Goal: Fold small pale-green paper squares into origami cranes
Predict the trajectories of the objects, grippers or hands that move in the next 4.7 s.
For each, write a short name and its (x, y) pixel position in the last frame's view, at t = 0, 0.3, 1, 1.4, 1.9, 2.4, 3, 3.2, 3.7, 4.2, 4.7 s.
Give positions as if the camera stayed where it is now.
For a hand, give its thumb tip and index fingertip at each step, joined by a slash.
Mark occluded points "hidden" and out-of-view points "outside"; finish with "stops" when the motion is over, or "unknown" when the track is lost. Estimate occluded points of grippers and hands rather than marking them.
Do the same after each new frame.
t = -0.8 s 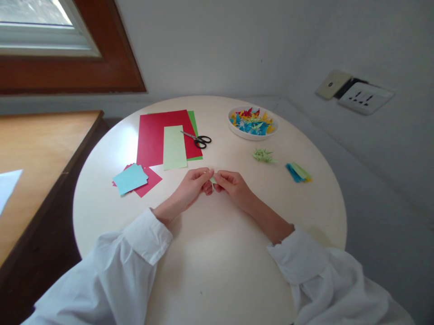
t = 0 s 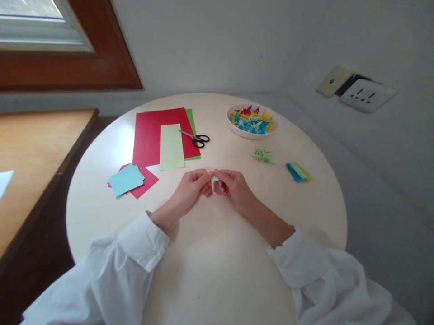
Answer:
left hand: (216, 171)/(206, 187) (214, 172)/(204, 185) (218, 172)/(207, 189) (218, 173)/(209, 190) (213, 170)/(198, 188) (222, 180)/(217, 172) (219, 175)/(213, 172) (219, 176)/(213, 174) (215, 177)/(213, 177) stops
right hand: (213, 170)/(223, 187) (214, 169)/(222, 187) (211, 175)/(222, 190) (213, 172)/(222, 188) (217, 170)/(224, 189) (219, 171)/(225, 190) (218, 176)/(221, 167) (216, 178)/(218, 174) (216, 177)/(218, 177) stops

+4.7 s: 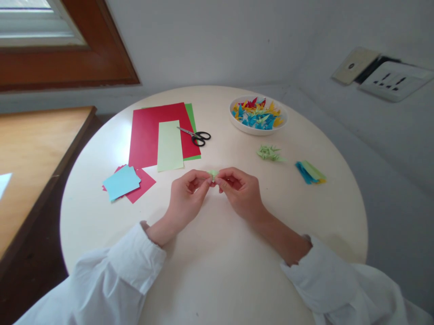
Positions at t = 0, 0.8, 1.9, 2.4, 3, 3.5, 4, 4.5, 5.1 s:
pale-green folded origami paper: (213, 175) (213, 175) (211, 179) (210, 182) (213, 179) (213, 176) (217, 186) (219, 192) (213, 178)
left hand: (212, 179)/(212, 181) (212, 179)/(212, 182) (215, 177)/(207, 191) (221, 183)/(210, 195) (220, 180)/(210, 192) (215, 176)/(214, 184) (220, 183)/(213, 182) (222, 185)/(216, 181) (216, 181)/(214, 175)
right hand: (215, 178)/(217, 182) (214, 178)/(217, 180) (215, 181)/(226, 177) (214, 181)/(222, 200) (218, 180)/(219, 195) (215, 180)/(212, 194) (221, 172)/(221, 167) (218, 178)/(219, 176) (218, 181)/(217, 179)

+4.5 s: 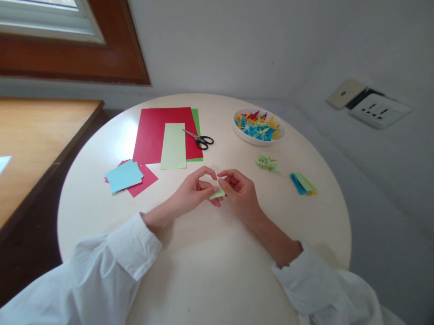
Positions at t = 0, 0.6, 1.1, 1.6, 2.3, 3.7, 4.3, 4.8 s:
pale-green folded origami paper: (218, 192) (214, 179) (215, 178) (217, 179) (215, 176) (215, 178) (217, 179) (217, 183)
left hand: (222, 186)/(216, 182) (217, 181)/(215, 176) (218, 180)/(216, 179) (220, 180)/(218, 182) (219, 180)/(215, 181) (218, 179)/(199, 180) (219, 181)/(213, 173) (217, 179)/(213, 189)
right hand: (218, 179)/(219, 178) (219, 182)/(218, 180) (220, 181)/(218, 181) (219, 180)/(220, 181) (217, 179)/(218, 180) (218, 179)/(226, 179) (219, 180)/(227, 171) (220, 177)/(221, 174)

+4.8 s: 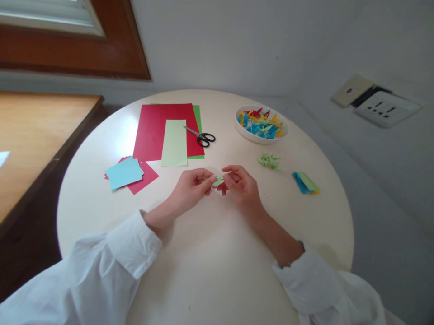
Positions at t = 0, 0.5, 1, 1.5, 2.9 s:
left hand: (219, 177)/(215, 188) (217, 177)/(218, 171) (214, 180)/(217, 171) (216, 179)/(214, 171) (217, 176)/(214, 175)
right hand: (223, 175)/(223, 172) (221, 178)/(223, 172) (213, 183)/(214, 181) (215, 181)/(218, 181) (218, 181)/(215, 181)

